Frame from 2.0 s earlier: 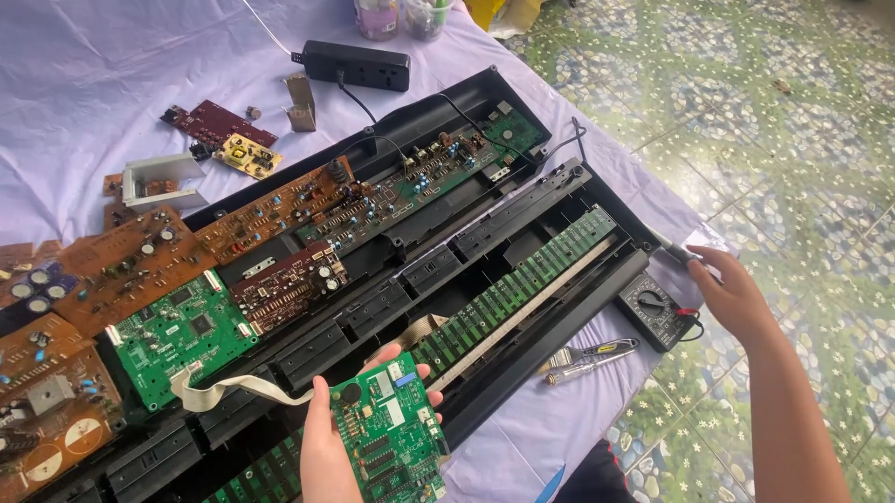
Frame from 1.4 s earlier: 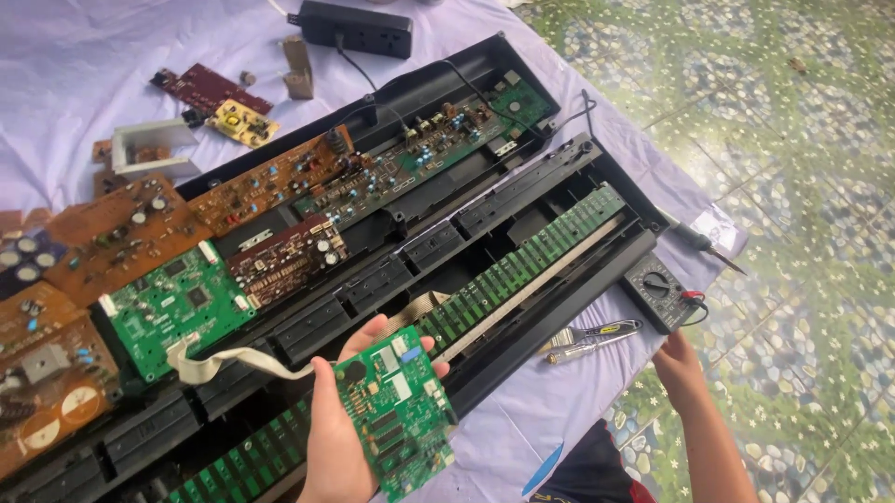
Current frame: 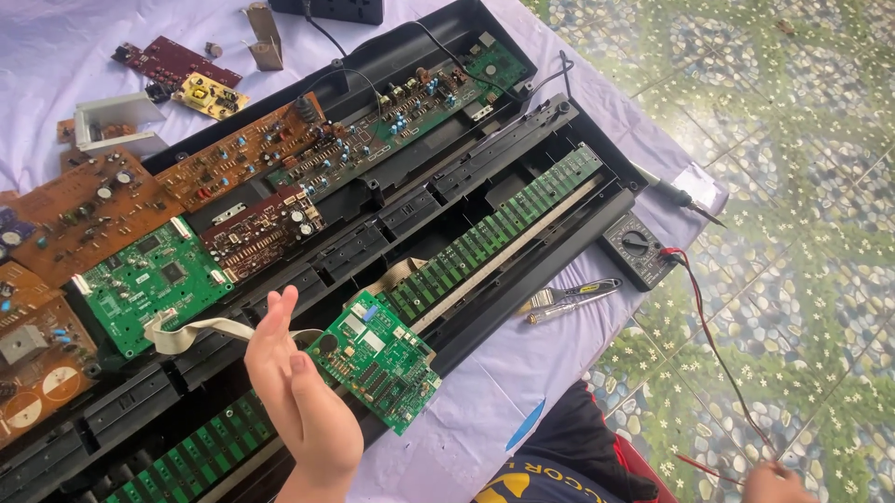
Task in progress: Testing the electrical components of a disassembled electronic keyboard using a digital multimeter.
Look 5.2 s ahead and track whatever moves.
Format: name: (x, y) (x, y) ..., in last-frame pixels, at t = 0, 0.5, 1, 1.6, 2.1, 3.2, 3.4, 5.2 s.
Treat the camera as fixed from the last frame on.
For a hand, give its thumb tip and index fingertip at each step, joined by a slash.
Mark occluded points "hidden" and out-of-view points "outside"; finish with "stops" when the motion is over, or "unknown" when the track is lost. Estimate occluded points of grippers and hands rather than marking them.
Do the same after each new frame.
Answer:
red multimeter probe with lead: hidden hidden (773, 451) (811, 381) (633, 396) (394, 284) (381, 288) (546, 310)
black multimeter probe with lead: hidden hidden hidden (810, 409) (553, 356) (308, 352) (305, 355) (267, 328)
left hand: (302, 360)/(279, 308) (281, 353)/(279, 311) (285, 355)/(299, 310) (307, 347)/(313, 301) (345, 351)/(351, 323) (303, 348)/(309, 338) (317, 343)/(312, 332) (282, 314)/(274, 296)

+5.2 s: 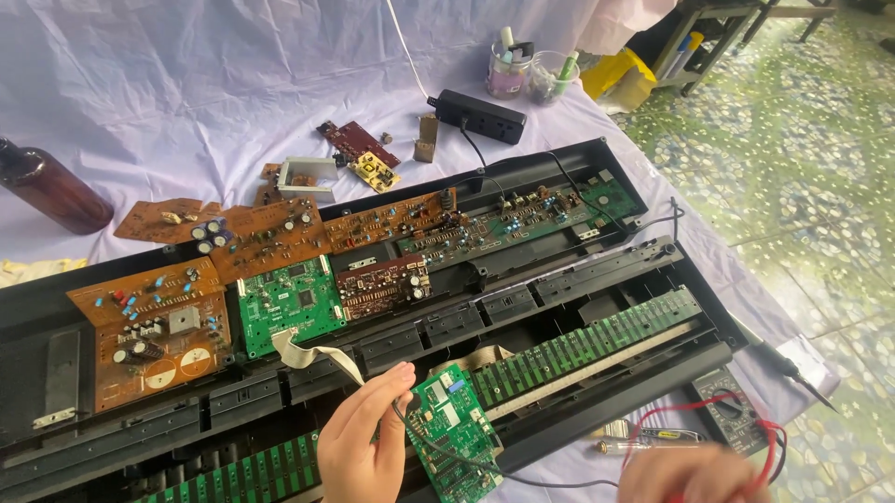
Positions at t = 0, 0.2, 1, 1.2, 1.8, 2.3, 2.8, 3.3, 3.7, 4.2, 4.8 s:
red multimeter probe with lead: (685, 492) (599, 370) (497, 371) (489, 378) (491, 384) (496, 389) (499, 396) (497, 390) (497, 398) (499, 405) (494, 394)
black multimeter probe with lead: (396, 408) (420, 445) (415, 437) (415, 431) (411, 429) (411, 422) (415, 418) (417, 407) (433, 402) (446, 399) (442, 408)
left hand: (410, 399)/(410, 380) (437, 420)/(442, 407) (430, 429)/(431, 417) (426, 427)/(429, 414) (427, 423)/(432, 409) (425, 421)/(430, 400) (428, 417)/(434, 395) (428, 408)/(432, 384) (431, 405)/(440, 377) (444, 406)/(449, 377) (442, 417)/(448, 389)
right hand: (743, 473)/(698, 500) (595, 381)/(585, 368) (498, 379)/(496, 364) (485, 390)/(479, 376) (485, 397)/(479, 382) (484, 401)/(479, 385) (486, 408)/(482, 390) (483, 400)/(480, 384) (474, 408)/(474, 389) (468, 415)/(465, 395) (474, 408)/(469, 388)

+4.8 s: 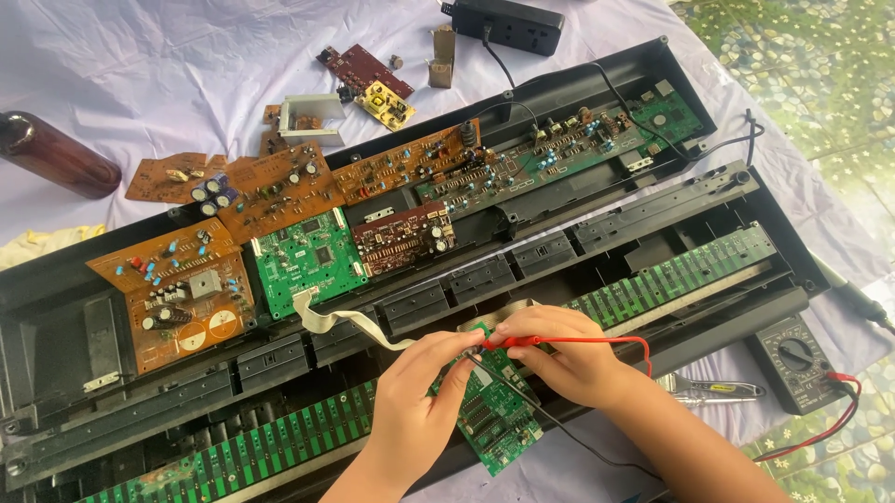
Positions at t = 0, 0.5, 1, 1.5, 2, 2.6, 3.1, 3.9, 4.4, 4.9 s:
red multimeter probe with lead: (529, 341) (525, 338) (540, 333) (543, 332) (537, 328) (536, 331) (534, 332) (522, 325) stops
black multimeter probe with lead: (473, 358) (478, 353) (470, 367) (469, 366) (469, 368) (472, 374) (472, 372) (468, 364) (457, 368) (456, 365)
left hand: (473, 366)/(478, 338) (476, 364)/(483, 336) (471, 376)/(479, 348) (469, 375)/(472, 349) (469, 378)/(473, 348) (472, 381)/(477, 354) (471, 379)/(476, 352) (467, 373)/(470, 347) (457, 368)/(457, 342) (460, 368)/(463, 341)
right hand: (507, 355)/(501, 336) (508, 353)/(500, 334) (529, 341)/(520, 318) (525, 341)/(521, 330) (524, 339)/(518, 327) (522, 343)/(515, 328) (521, 343)/(515, 329) (526, 334)/(516, 316) (525, 332)/(513, 316) (520, 331)/(508, 319)

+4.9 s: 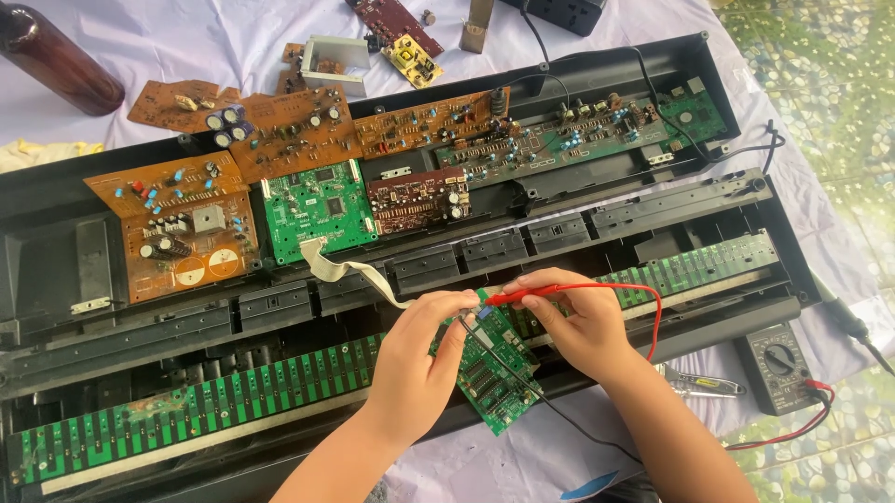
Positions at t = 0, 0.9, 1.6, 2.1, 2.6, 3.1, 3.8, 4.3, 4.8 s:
red multimeter probe with lead: (529, 293) (532, 297) (538, 292) (548, 325) (546, 334) (545, 342) (515, 319) (507, 345) (502, 346)
black multimeter probe with lead: (466, 324) (467, 322) (476, 326) (478, 327) (460, 322) (448, 391) (405, 393) (409, 391) (433, 390)
left hand: (469, 327)/(475, 301) (471, 326)/(478, 302) (481, 332)/(488, 311) (481, 332)/(488, 309) (446, 316)/(459, 296) (446, 384)/(469, 387) (422, 398)/(417, 380) (427, 389)/(423, 374) (423, 385)/(448, 379)
right hand: (527, 300)/(517, 287) (531, 306)/(523, 288) (544, 295)/(532, 274) (524, 333)/(523, 318) (538, 347)/(543, 332) (536, 350)/(530, 331) (521, 315)/(518, 299) (491, 348)/(483, 333) (484, 346)/(475, 332)

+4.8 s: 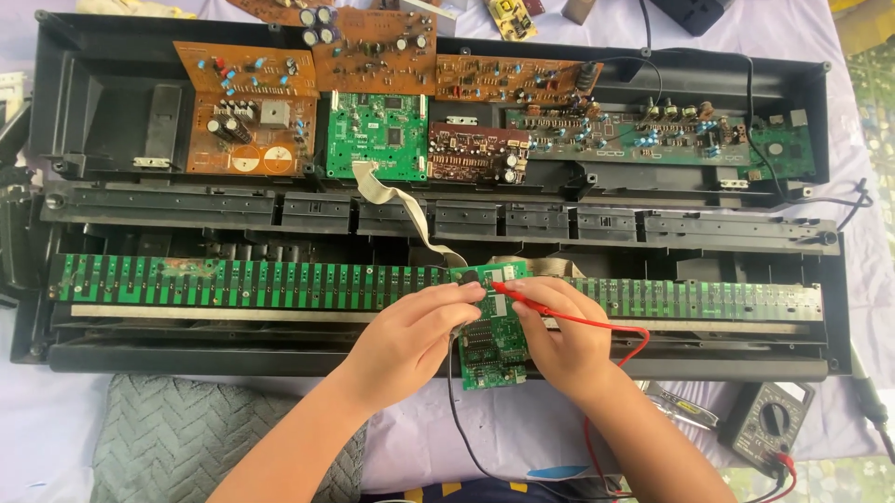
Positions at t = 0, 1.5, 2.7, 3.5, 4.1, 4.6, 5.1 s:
red multimeter probe with lead: (533, 303) (529, 315) (527, 318) (527, 321) (522, 324) (520, 329) (513, 328)
right hand: (515, 299)/(512, 282) (509, 308)/(506, 294) (508, 311)/(505, 297) (506, 312)/(502, 296) (500, 318)/(496, 302) (501, 321)/(492, 305) (497, 323)/(490, 310)

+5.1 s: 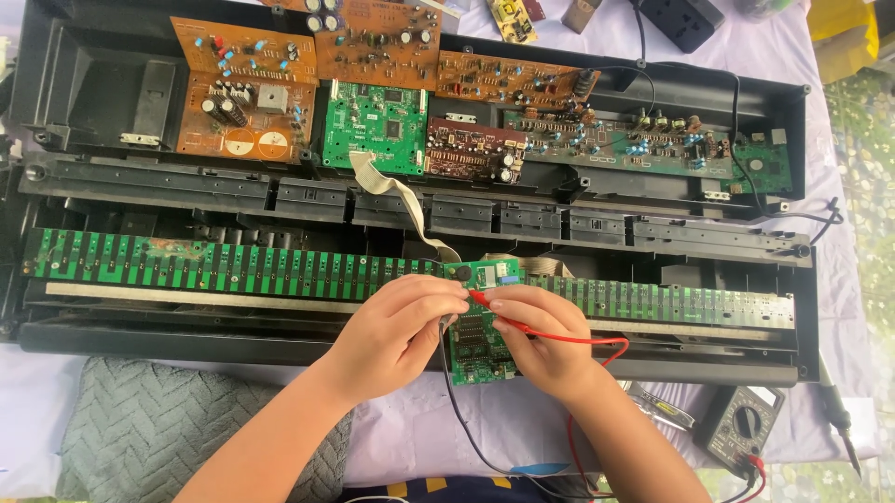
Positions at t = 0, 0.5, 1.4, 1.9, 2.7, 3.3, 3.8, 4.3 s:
left hand: (440, 305)/(469, 307) (447, 311)/(471, 313) (452, 318)/(470, 318) (446, 311)/(461, 306) (440, 319)/(456, 296) stops
right hand: (497, 316)/(492, 302) (493, 324)/(482, 310) (490, 327)/(482, 311) (489, 330)/(479, 311) (492, 326)/(490, 310) (485, 329)/(487, 314) (489, 323)/(491, 308) (487, 321)/(493, 308)

